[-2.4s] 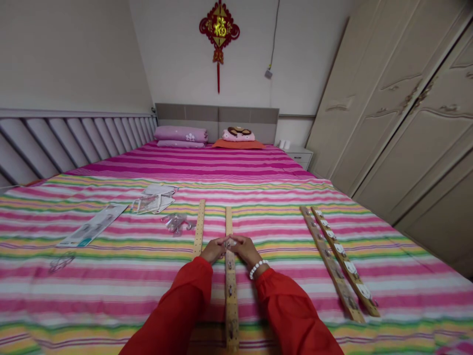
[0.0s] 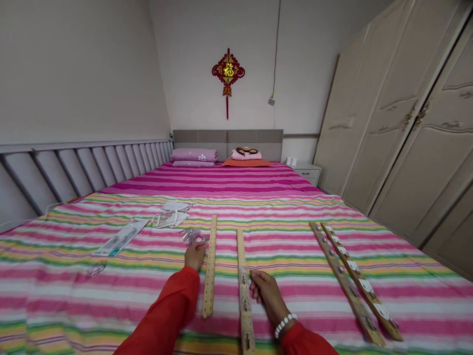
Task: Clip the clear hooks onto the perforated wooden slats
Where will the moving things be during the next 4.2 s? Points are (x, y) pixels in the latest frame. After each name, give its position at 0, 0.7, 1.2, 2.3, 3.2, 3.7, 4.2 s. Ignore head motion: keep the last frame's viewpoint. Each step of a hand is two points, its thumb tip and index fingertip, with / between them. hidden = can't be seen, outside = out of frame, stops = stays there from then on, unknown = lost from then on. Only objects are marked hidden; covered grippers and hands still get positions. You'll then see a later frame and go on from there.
clear plastic hook: hidden (195, 240) (187, 246) (237, 284) (245, 276) (241, 277) (242, 254)
left hand: (206, 246)/(206, 244) (203, 244)/(201, 246) (193, 246)/(190, 247) (230, 283)/(230, 279) (249, 294)/(247, 283) (243, 284)/(239, 280) (244, 256)/(239, 257)
right hand: (250, 271)/(249, 275) (254, 266)/(252, 276) (253, 267)/(251, 274) (244, 291)/(243, 280) (252, 277)/(252, 277) (244, 285)/(245, 280) (248, 256)/(246, 257)

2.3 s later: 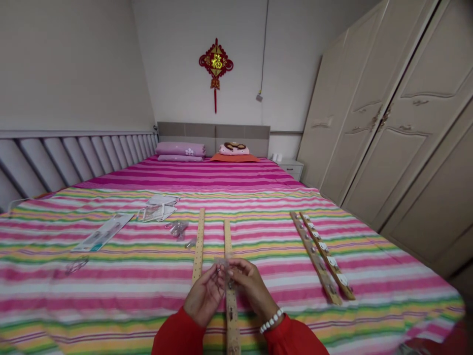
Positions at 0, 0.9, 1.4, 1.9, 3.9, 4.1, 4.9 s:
perforated wooden slat: (231, 296) (231, 296) (231, 296) (231, 296) (231, 296) (231, 296) (230, 284)
clear plastic hook: (223, 266) (230, 259) (227, 260) (228, 241) (229, 246) stops
left hand: (217, 267)/(217, 263) (234, 273)/(232, 265) (229, 265)/(225, 263) (230, 242)/(225, 244) (226, 247)/(228, 243) stops
right hand: (229, 271)/(228, 263) (237, 259)/(237, 260) (230, 266)/(231, 263) (233, 242)/(232, 244) (232, 246)/(231, 242) (231, 246)/(229, 240) unknown

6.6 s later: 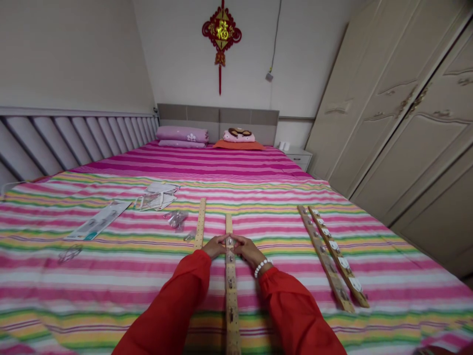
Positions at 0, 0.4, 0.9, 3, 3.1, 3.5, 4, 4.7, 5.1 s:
right hand: (232, 251)/(228, 235) (232, 251)/(228, 236) (232, 250)/(228, 235) (225, 251)/(225, 236) (226, 250)/(226, 236) (231, 250)/(227, 237) (233, 248)/(230, 235) (236, 237)/(234, 232) (237, 236)/(235, 234)

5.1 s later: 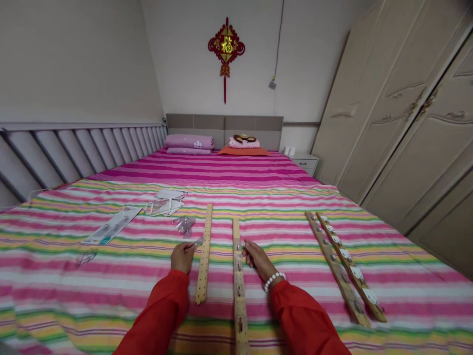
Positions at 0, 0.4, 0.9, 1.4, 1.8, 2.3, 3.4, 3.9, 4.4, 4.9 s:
perforated wooden slat: (239, 286) (239, 286) (239, 286) (239, 286) (239, 286) (239, 286) (239, 286) (237, 278) stops
clear plastic hook: (197, 243) (200, 246) (233, 252) (238, 243) (238, 231) (237, 228) (237, 233) stops
left hand: (195, 246)/(194, 247) (202, 246)/(201, 245) (231, 251)/(231, 250) (234, 241)/(234, 240) (238, 230)/(234, 231) (235, 228)/(233, 232) (233, 235)/(230, 235) stops
right hand: (244, 243)/(242, 240) (245, 243)/(244, 243) (235, 250)/(237, 250) (244, 237)/(242, 239) (243, 226)/(244, 225) (238, 225)/(241, 226) (238, 231)/(241, 232) (235, 229)/(239, 232) (234, 229)/(239, 231) (238, 237)/(239, 232)

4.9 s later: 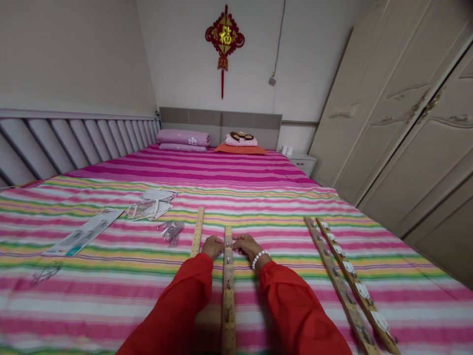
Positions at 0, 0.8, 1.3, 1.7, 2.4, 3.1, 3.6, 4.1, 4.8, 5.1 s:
perforated wooden slat: (228, 292) (228, 292) (230, 280) stops
clear plastic hook: hidden hidden hidden (169, 228) (158, 232) (209, 270) (224, 265) (230, 236) (229, 228) (229, 229)
left hand: (228, 245)/(222, 243) (227, 246)/(224, 249) (227, 245)/(223, 252) (181, 227)/(176, 228) (165, 232)/(161, 234) (205, 267)/(203, 263) (225, 263)/(223, 256) (231, 236)/(227, 234) (227, 229)/(227, 229) (227, 230)/(227, 230)
right hand: (231, 246)/(232, 240) (229, 247)/(234, 245) (228, 242)/(234, 249) (234, 243)/(236, 249) (240, 252)/(244, 259) (213, 269)/(216, 261) (231, 259)/(233, 262) (234, 232)/(236, 234) (233, 227)/(234, 228) (233, 229)/(235, 229)

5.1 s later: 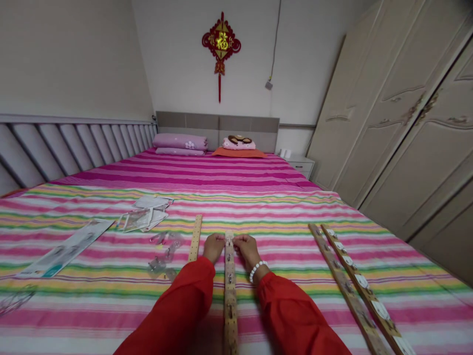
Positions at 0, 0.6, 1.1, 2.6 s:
perforated wooden slat: (231, 298) (230, 300) (230, 300) (229, 318)
left hand: (227, 241)/(226, 240) (226, 244)/(224, 240) (230, 246)/(230, 239) (227, 251)/(224, 240)
right hand: (233, 240)/(235, 240) (231, 242)/(235, 240) (230, 246)/(230, 236) (241, 255)/(246, 258)

